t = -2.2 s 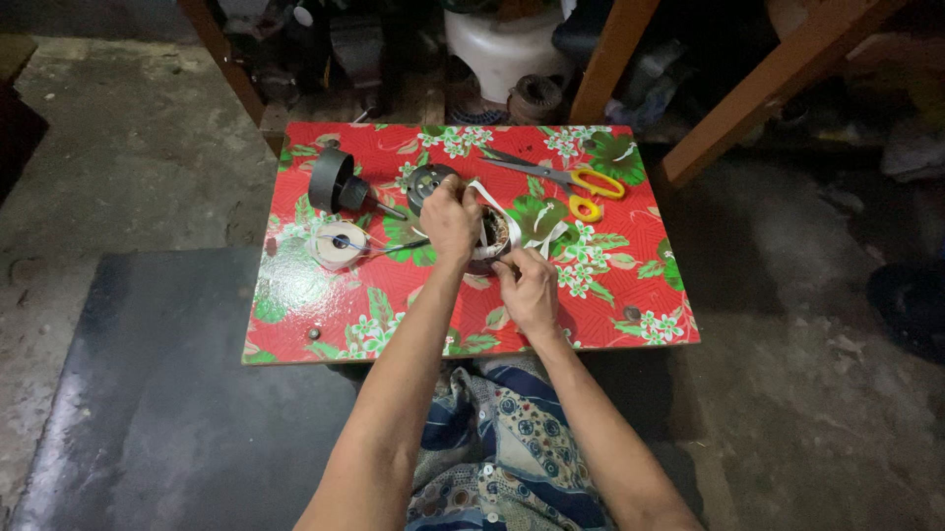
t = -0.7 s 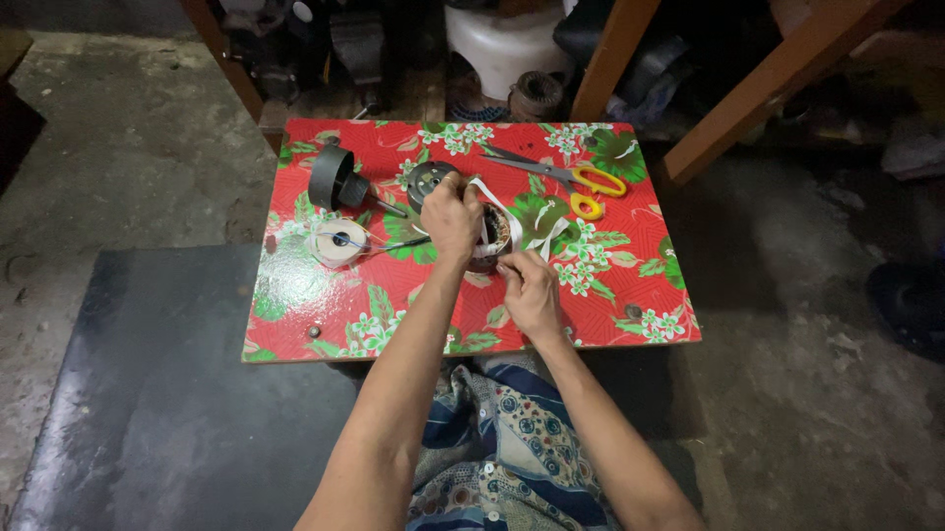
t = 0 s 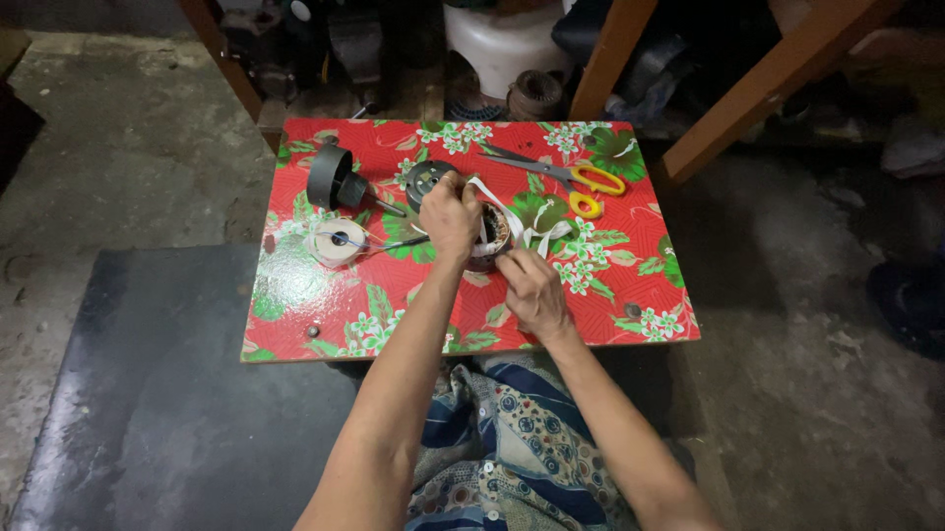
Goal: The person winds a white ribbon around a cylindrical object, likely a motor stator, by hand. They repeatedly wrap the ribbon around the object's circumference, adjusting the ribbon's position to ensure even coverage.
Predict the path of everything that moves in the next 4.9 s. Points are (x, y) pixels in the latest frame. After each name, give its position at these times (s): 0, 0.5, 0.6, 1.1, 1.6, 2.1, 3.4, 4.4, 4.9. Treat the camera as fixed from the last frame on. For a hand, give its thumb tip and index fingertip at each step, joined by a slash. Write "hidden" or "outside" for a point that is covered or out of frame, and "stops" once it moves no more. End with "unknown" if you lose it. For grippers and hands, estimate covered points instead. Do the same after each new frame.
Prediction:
copper-wound motor stator: (489, 236) (488, 237) (488, 238) (488, 235) (489, 236) (479, 229) (469, 238) stops
white ribbon strip: (505, 215) (505, 215) (504, 214) (500, 209) (498, 218) (500, 265) (518, 276) stops
left hand: (471, 183)/(465, 187) (469, 183)/(464, 185) (469, 184)/(464, 187) (474, 181)/(468, 181) (486, 199)/(486, 202) (493, 271)/(493, 265) (489, 300)/(493, 289) stops
right hand: (514, 276)/(503, 257) (504, 260)/(503, 255) (504, 260)/(504, 255) (514, 266)/(502, 256) (508, 259)/(499, 250) (509, 271)/(509, 260) (490, 236)/(477, 235) (486, 236)/(489, 228) (490, 236)/(486, 231)

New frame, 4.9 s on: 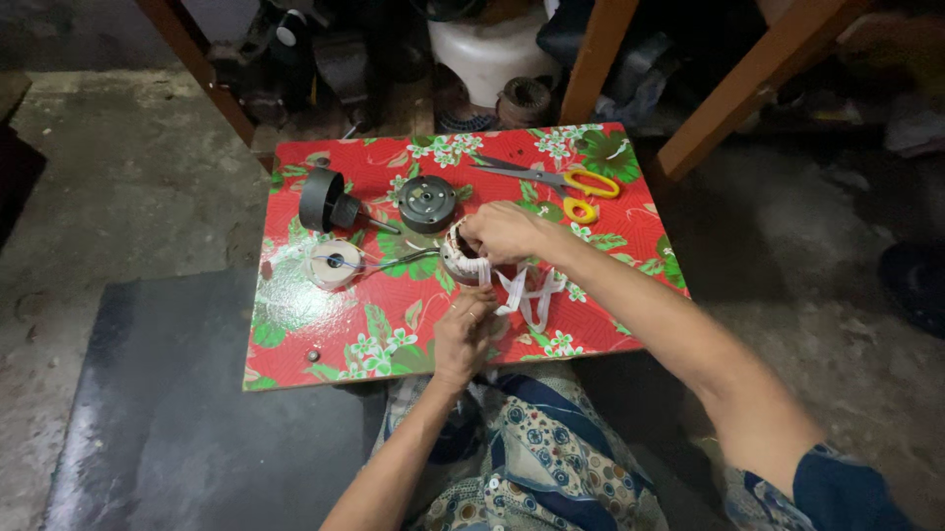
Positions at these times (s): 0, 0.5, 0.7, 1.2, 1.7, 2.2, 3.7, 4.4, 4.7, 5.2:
white ribbon strip: (515, 291) (520, 297) (518, 297) (510, 292) (507, 292) (505, 289) (493, 295) stops
left hand: (492, 320)/(494, 305) (505, 328)/(508, 312) (501, 325)/(507, 307) (489, 284)/(489, 285) (494, 279)/(493, 287) (488, 289)/(488, 296) (467, 287)/(469, 292) stops

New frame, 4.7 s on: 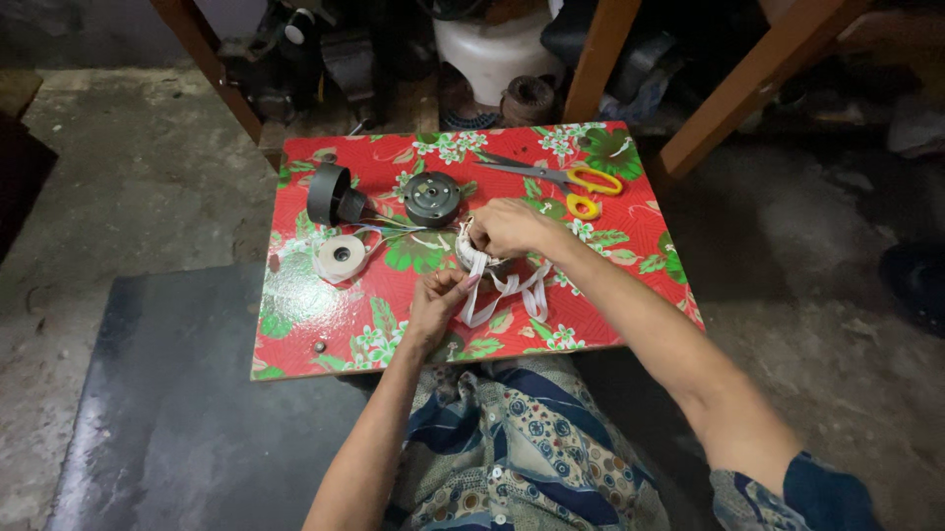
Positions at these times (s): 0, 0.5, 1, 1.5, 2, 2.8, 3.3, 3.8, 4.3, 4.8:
white ribbon strip: (496, 288) (495, 286) (495, 286) (496, 286) (497, 287) (493, 259) (490, 282) (486, 284) (498, 239) (482, 271)
right hand: (493, 249)/(483, 246) (494, 246)/(486, 243) (490, 247)/(482, 239) (494, 247)/(487, 245) (486, 245)/(488, 242) (579, 99)/(580, 104) (518, 225)/(503, 213) (498, 239)/(493, 232) (599, 99)/(598, 102) (494, 246)/(489, 244)

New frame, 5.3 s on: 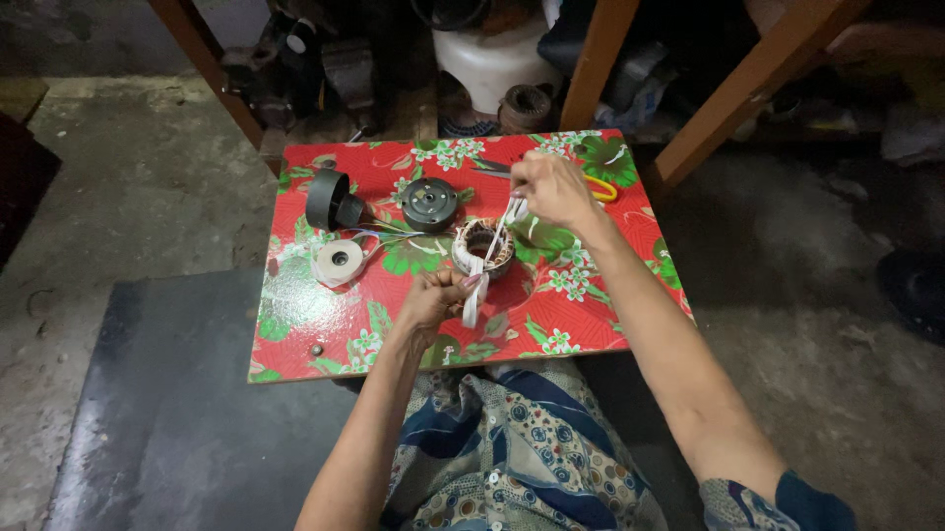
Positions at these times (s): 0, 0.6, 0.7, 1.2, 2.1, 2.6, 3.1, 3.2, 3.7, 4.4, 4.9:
white ribbon strip: (495, 243) (505, 225) (505, 220) (479, 273) (477, 273) (477, 270) (479, 270) (480, 270) (480, 263) (487, 251) (489, 249)
left hand: (469, 287)/(466, 290) (479, 288)/(472, 293) (479, 285)/(470, 292) (474, 287)/(471, 292) (474, 287)/(473, 292) (474, 283)/(468, 288) (477, 282)/(470, 290) (479, 283)/(477, 289) (482, 279)/(482, 285) (486, 278)/(485, 280) (486, 284)/(480, 287)
right hand: (517, 192)/(519, 187) (545, 143)/(548, 140) (520, 172)/(525, 159) (500, 251)/(481, 245) (490, 257)/(482, 249) (491, 254)/(485, 250) (490, 246)/(487, 243) (490, 244)/(487, 238) (480, 237)/(495, 229) (483, 228)/(504, 218) (483, 224)/(502, 211)

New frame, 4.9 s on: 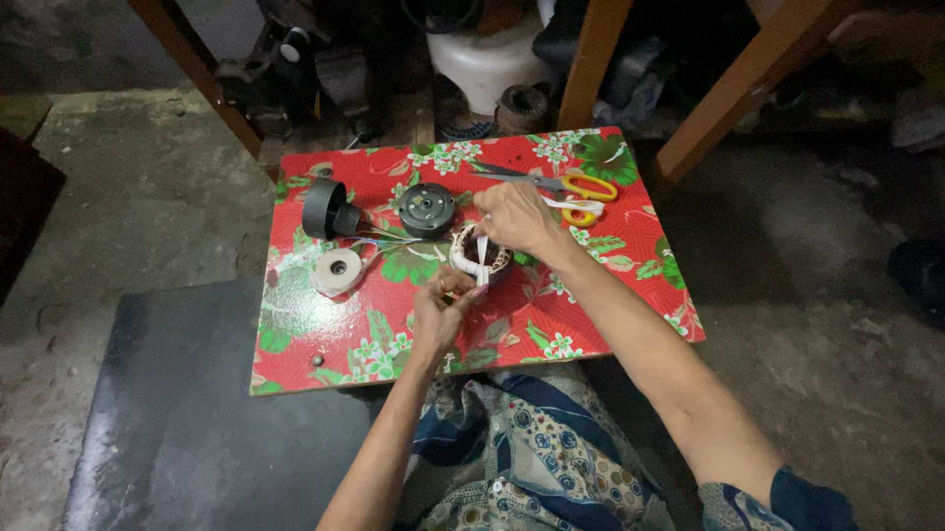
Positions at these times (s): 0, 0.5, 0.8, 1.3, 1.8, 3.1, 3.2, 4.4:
white ribbon strip: (481, 254) (478, 229) (480, 221) (479, 220) (482, 224) (477, 232) stops
left hand: (480, 289)/(474, 292) (471, 289)/(469, 289) (448, 263)/(445, 249) (490, 242)/(484, 238) (478, 233)/(493, 233) (477, 234)/(477, 235) (474, 233)/(474, 233) (449, 227)/(443, 212)
right hand: (475, 229)/(494, 215) (473, 197)/(488, 184) (474, 199)/(492, 176) (474, 199)/(479, 184) (477, 207)/(482, 195) (490, 226)/(499, 212) (491, 233)/(501, 211) (470, 232)/(474, 228)

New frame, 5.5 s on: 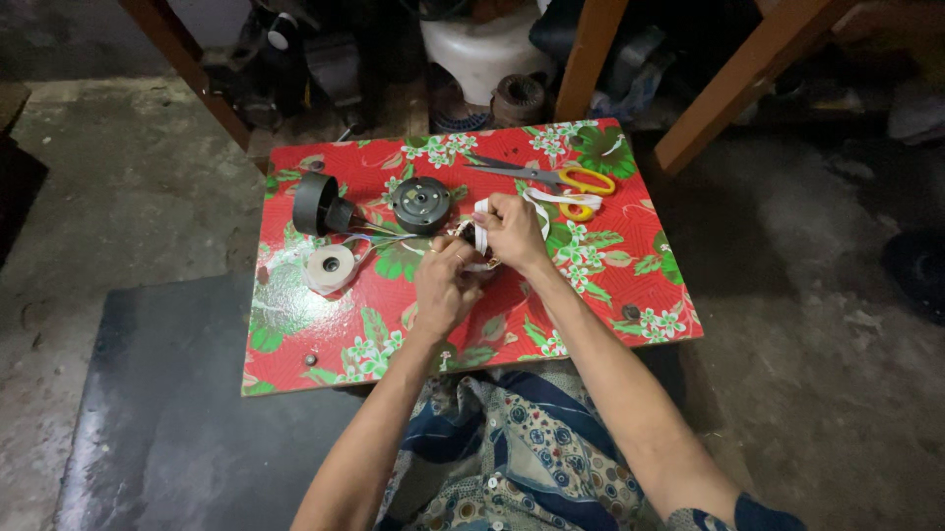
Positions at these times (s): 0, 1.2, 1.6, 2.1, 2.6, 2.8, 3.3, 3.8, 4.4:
left hand: (479, 279)/(476, 265) (480, 301)/(479, 262) (479, 300)/(461, 238) (459, 217)/(464, 215) (458, 219)/(465, 216) (458, 219)/(465, 214) (454, 222)/(461, 216) (475, 244)/(459, 227) (472, 226)/(466, 228)
right hand: (476, 214)/(489, 220) (480, 214)/(484, 223) (464, 220)/(470, 226) (460, 213)/(464, 212) (463, 204)/(474, 213) (465, 201)/(474, 210) (456, 211)/(460, 219) (458, 208)/(463, 213) (475, 270)/(482, 218)

